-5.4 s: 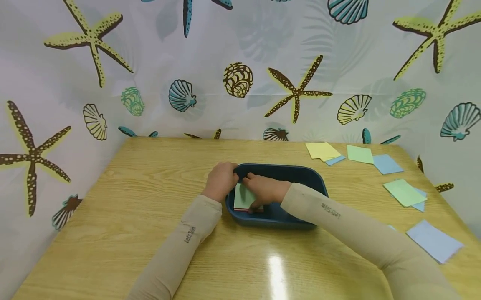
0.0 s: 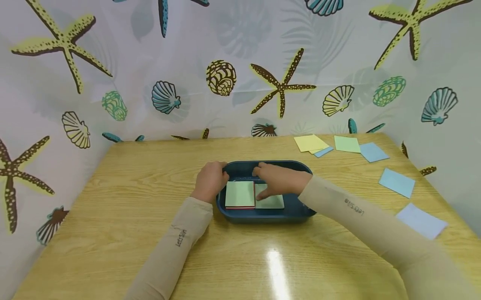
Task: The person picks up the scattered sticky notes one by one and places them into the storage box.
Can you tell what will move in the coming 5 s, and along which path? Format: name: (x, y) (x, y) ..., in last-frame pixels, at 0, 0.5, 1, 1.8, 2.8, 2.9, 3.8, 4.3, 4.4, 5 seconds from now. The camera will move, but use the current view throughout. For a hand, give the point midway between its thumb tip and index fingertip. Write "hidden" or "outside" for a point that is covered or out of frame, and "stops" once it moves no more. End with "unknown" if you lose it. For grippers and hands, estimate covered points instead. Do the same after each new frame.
light blue sticky note: (397, 182) (397, 182) (395, 182) (392, 182) (289, 176) (284, 181) (267, 198) stops
right hand: (257, 184) (355, 152) unknown

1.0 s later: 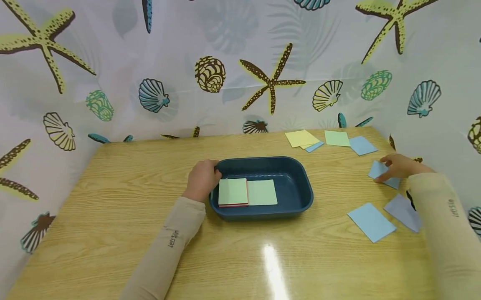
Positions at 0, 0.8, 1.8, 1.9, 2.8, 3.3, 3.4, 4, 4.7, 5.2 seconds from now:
light blue sticky note: (382, 174) (381, 174) (280, 172) (276, 177) (260, 194) stops

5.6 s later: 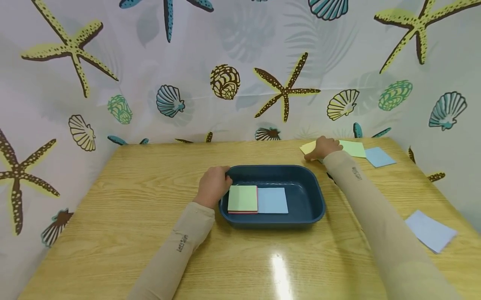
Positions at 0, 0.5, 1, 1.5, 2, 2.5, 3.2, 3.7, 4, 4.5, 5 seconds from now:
yellow sticky note: (309, 148) (310, 146) (310, 138) (306, 142) (329, 164) (328, 162) (275, 187) (268, 198) (268, 199) (268, 200) (272, 200)
right hand: (310, 154) (310, 152) (311, 141) (307, 146) (329, 166) (328, 167) (279, 187) (272, 197) (271, 198) (270, 198) (277, 150)

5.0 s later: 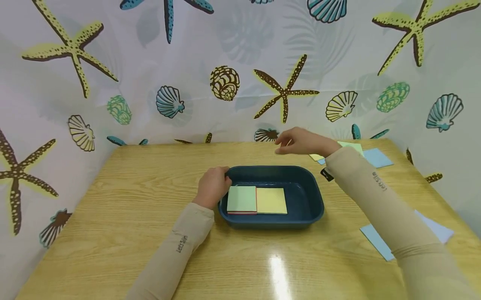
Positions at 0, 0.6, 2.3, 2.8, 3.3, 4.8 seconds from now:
yellow sticky note: (316, 156) (313, 148) (314, 157) (311, 156) hidden (292, 151)
right hand: (277, 151) (313, 157) unknown

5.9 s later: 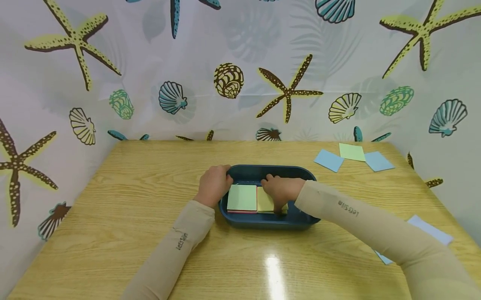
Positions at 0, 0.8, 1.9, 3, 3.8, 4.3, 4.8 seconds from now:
light blue sticky note: (328, 160) (328, 160) (326, 160) (323, 164) (306, 147) (274, 188) (268, 200)
right hand: (268, 198) (266, 199) (326, 158) (323, 167) (302, 149) (274, 186) (267, 196)

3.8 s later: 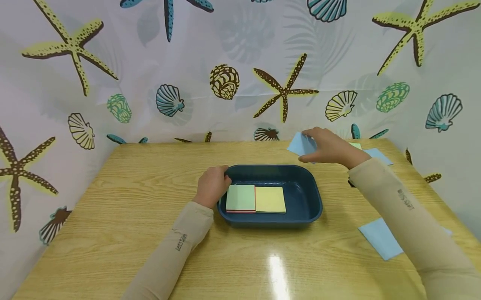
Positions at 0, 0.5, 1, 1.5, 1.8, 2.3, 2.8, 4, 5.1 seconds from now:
light blue sticky note: (302, 146) (272, 187) (267, 199) (267, 200) (266, 200) (270, 198) stops
light green sticky note: (356, 146) (356, 146) (356, 146) (356, 146) (356, 146) (348, 146) (344, 146) (346, 148) (344, 139)
right hand: (299, 147) (272, 185) (266, 196) (264, 196) (264, 195) (328, 140) (343, 148) (350, 146) (345, 141)

